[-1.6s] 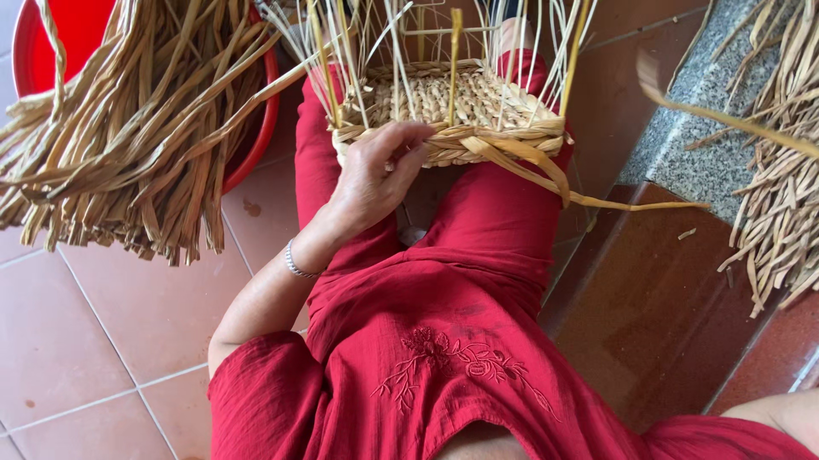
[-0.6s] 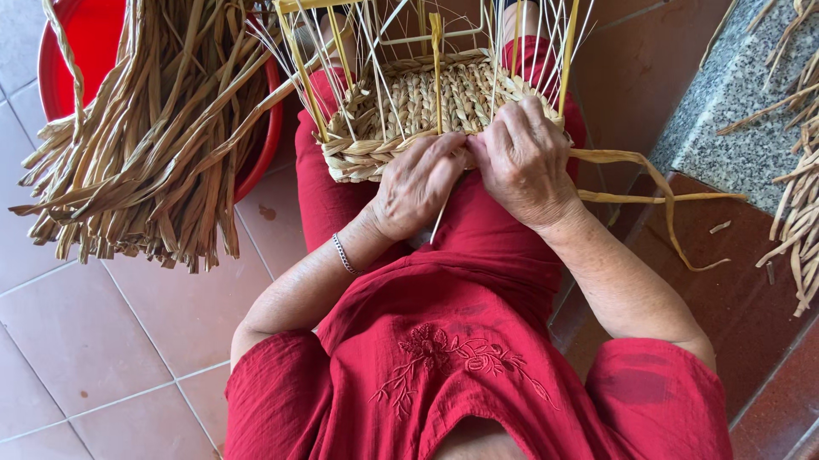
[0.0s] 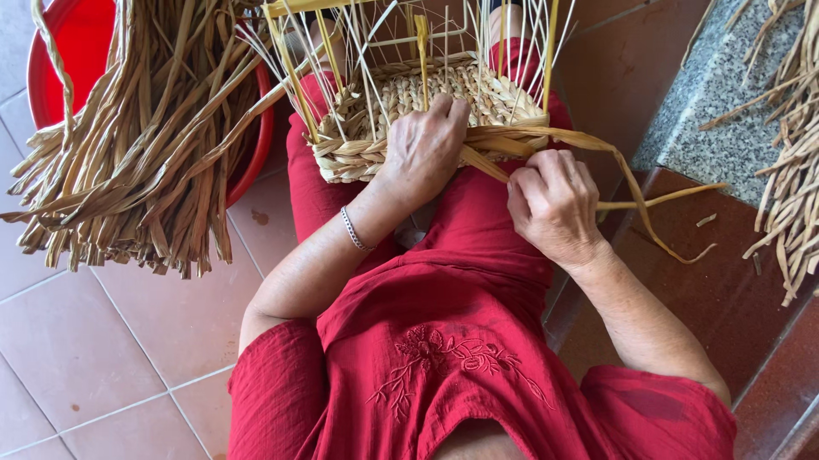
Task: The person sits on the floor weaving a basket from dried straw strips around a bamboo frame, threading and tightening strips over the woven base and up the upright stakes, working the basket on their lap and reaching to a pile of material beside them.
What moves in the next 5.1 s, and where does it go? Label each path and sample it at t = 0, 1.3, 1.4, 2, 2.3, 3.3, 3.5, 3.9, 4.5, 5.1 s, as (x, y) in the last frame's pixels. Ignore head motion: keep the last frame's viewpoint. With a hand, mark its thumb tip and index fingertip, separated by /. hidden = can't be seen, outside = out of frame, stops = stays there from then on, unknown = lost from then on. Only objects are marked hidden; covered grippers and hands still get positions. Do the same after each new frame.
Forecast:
partly woven straw basket with yellow frame: (422, 89) (416, 85) (416, 88) (415, 94) (409, 95) (405, 85) (404, 79) (408, 70) (402, 72) (403, 78)
long dried straw weaving strips: (576, 141) (557, 99) (555, 121) (554, 154) (551, 162) (671, 133) (603, 51) outside (593, 37) (575, 136)
left hand: (450, 125)/(457, 101) (469, 133)/(471, 106) (468, 140)/(469, 122) (476, 116)/(465, 57) (469, 117)/(475, 81) (484, 130)/(482, 120) (469, 109)/(462, 101) (481, 107)/(473, 84) (500, 102)/(477, 91) (503, 130)/(500, 120)
right hand: (513, 184)/(521, 180) (557, 107)/(566, 84) (516, 123)/(534, 101) (553, 141)/(567, 144) (541, 182)/(566, 161) (785, 198)/(790, 192) (619, 170)/(625, 170) (516, 59)/(519, 39) (540, 121)/(529, 114) (525, 116)/(546, 111)

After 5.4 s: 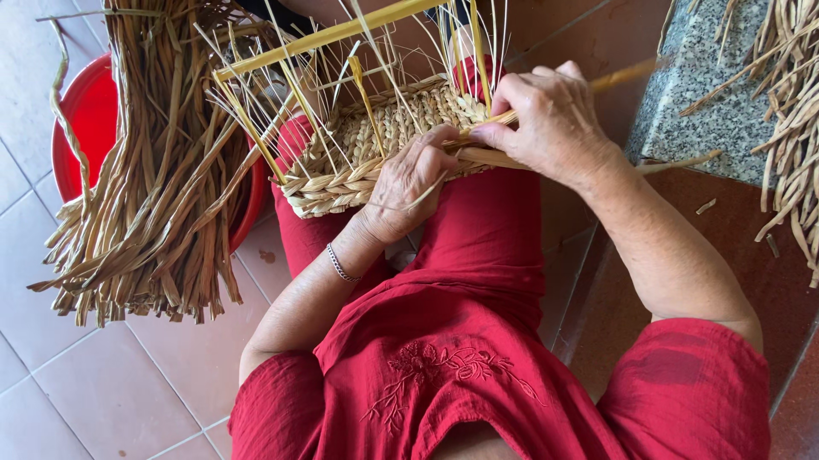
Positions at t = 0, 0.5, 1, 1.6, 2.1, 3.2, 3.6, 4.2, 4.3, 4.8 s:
partly woven straw basket with yellow frame: (365, 110) (373, 112) (377, 110) (376, 111) (381, 110) (369, 115) (360, 115) (360, 116) (358, 113) (336, 57)
long dried straw weaving strips: (537, 107) (555, 143) (542, 132) (548, 89) (506, 23) (574, 119) (583, 122) (584, 125) (576, 131) (546, 102)
left hand: (450, 166)/(449, 154) (457, 110)/(451, 99) (465, 106)/(459, 88) (507, 112)/(502, 78) (493, 104)/(489, 98) (368, 187)/(373, 178) (459, 144)/(463, 138) (504, 126)/(477, 137) (504, 125)/(475, 138) (457, 53)/(441, 65)
right hand: (475, 131)/(503, 119) (515, 130)/(537, 123) (549, 148)/(556, 138) (557, 74)/(572, 70) (502, 61)/(487, 46) (653, 82)/(642, 85) (590, 134)/(569, 129) (515, 107)/(516, 105) (509, 119)/(505, 114) (562, 125)/(557, 115)

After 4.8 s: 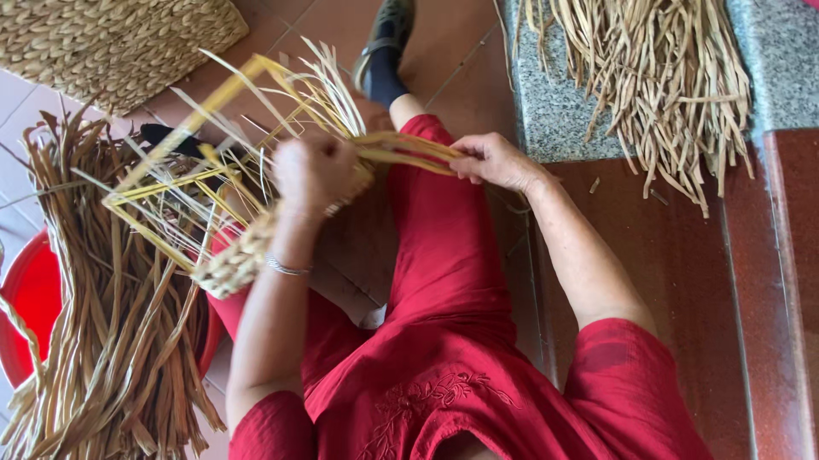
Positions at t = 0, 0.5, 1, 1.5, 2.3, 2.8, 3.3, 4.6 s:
partly woven straw basket with yellow frame: (250, 172) (359, 129) (363, 162) (359, 155) (363, 146) (349, 148) (364, 148) (373, 158)
long dried straw weaving strips: (429, 153) (379, 201) (385, 228) (362, 213) (355, 179) (373, 192) (377, 206) (398, 194)
left hand: (344, 141)/(336, 153) (251, 206)/(252, 218) (288, 256)/(286, 263) (288, 226)/(285, 229) (337, 246)/(321, 237) (308, 242)/(297, 237) (314, 228)/(303, 224) (311, 231)/(308, 235)
right hand: (450, 166)/(445, 161) (399, 200)/(392, 189) (400, 223)/(394, 218) (364, 221)/(350, 210) (324, 193)/(340, 187) (340, 218)/(345, 197) (344, 221)/(350, 210) (409, 178)/(437, 175)

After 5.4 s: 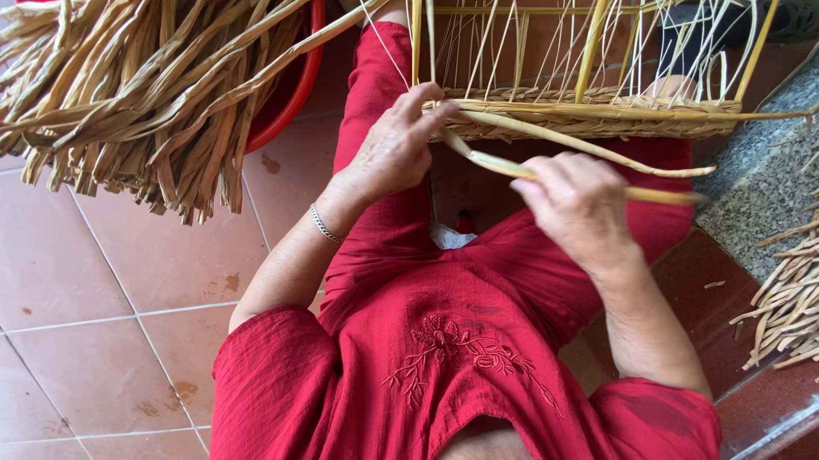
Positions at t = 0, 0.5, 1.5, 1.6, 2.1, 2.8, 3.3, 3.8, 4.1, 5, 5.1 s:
long dried straw weaving strips: (544, 151) (556, 125) (544, 112) (551, 130) (564, 137) (569, 144) (569, 100) (555, 30) (569, 57) (578, 140) (577, 150)
left hand: (428, 136)/(450, 105) (438, 84)/(431, 64) (455, 116)/(447, 108) (461, 94)/(450, 86) (464, 84)/(451, 23) (489, 77)/(485, 77) (488, 121)/(496, 85) (485, 100)/(481, 59) (482, 116)/(493, 81) (474, 91)/(470, 87) (476, 85)/(474, 79)
right hand: (519, 178)/(529, 168) (477, 86)/(488, 52) (483, 99)/(516, 93) (490, 114)/(517, 113) (665, 151)/(686, 159) (526, 153)/(535, 140) (536, 78)/(531, 78) (508, 99)/(509, 92) (497, 113)/(489, 102) (514, 116)/(538, 114) (521, 128)/(542, 127)

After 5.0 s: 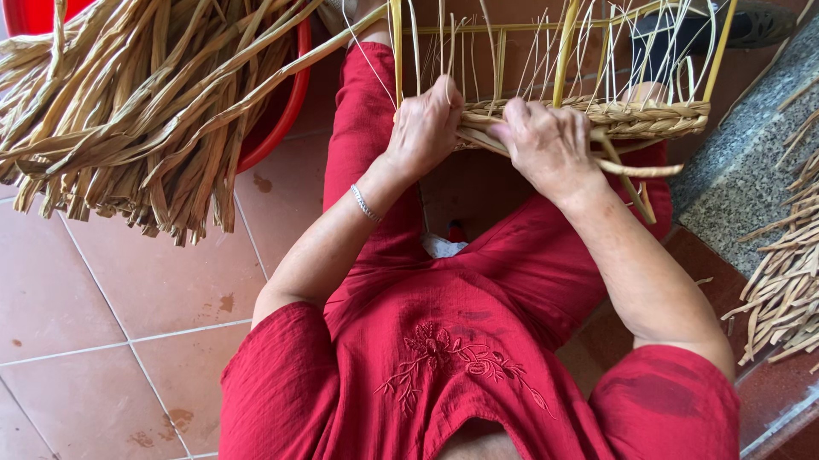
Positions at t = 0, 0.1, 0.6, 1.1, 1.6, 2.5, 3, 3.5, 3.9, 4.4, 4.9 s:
long dried straw weaving strips: (557, 148) (557, 158) (571, 130) (576, 128) (573, 91) (557, 110) (552, 122) (581, 160) (579, 152) (598, 124) (542, 119)
left hand: (455, 106)/(451, 102) (457, 99)/(455, 94) (454, 96)/(458, 52) (452, 106)/(472, 92) (477, 116)/(476, 105) (487, 112)/(485, 103) (468, 138)/(468, 134) (477, 90)/(477, 87) (473, 99)/(477, 67) (488, 123)/(494, 114) (481, 98)/(476, 82)
right hand: (495, 128)/(517, 124) (503, 139)/(522, 137) (691, 140)/(713, 129) (530, 163)/(542, 141) (538, 98)/(547, 98) (521, 98)/(502, 87) (492, 112)/(523, 102) (544, 141)/(560, 159) (517, 175)/(541, 142) (548, 105)/(542, 107) (520, 85)/(530, 60)

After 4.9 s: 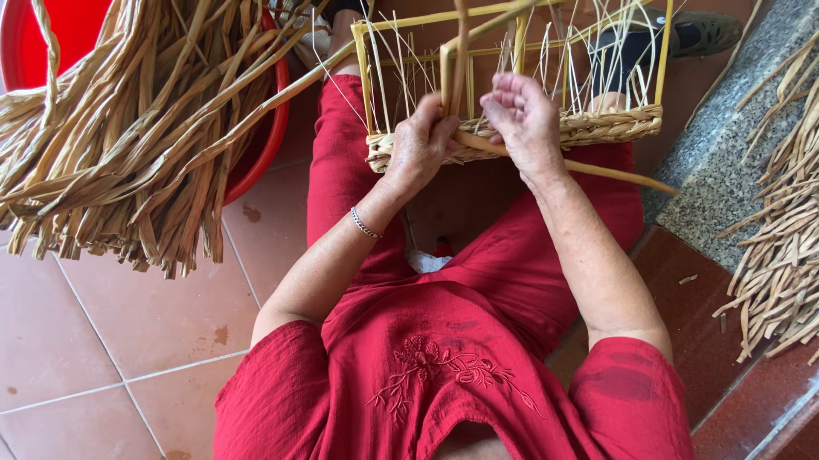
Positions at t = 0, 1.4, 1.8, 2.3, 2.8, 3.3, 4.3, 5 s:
partly woven straw basket with yellow frame: (512, 83) (512, 94) (508, 96) stops
long dried straw weaving strips: (512, 134) (551, 171) (548, 162) (551, 168) (505, 82) (555, 81) (567, 151) (553, 148)
left hand: (453, 119)/(447, 105) (471, 111)/(464, 105) (465, 113)/(462, 83) (467, 133)/(482, 110) (475, 121)/(472, 108) (481, 126)/(478, 108) (475, 109)/(466, 105) (481, 120)/(492, 106)
right hand: (487, 105)/(495, 82) (510, 149)/(511, 152) (603, 165)/(619, 171) (527, 189)/(533, 174) (529, 109)/(534, 100) (489, 133)/(485, 129) (500, 136)/(524, 136) (533, 175)/(542, 158)

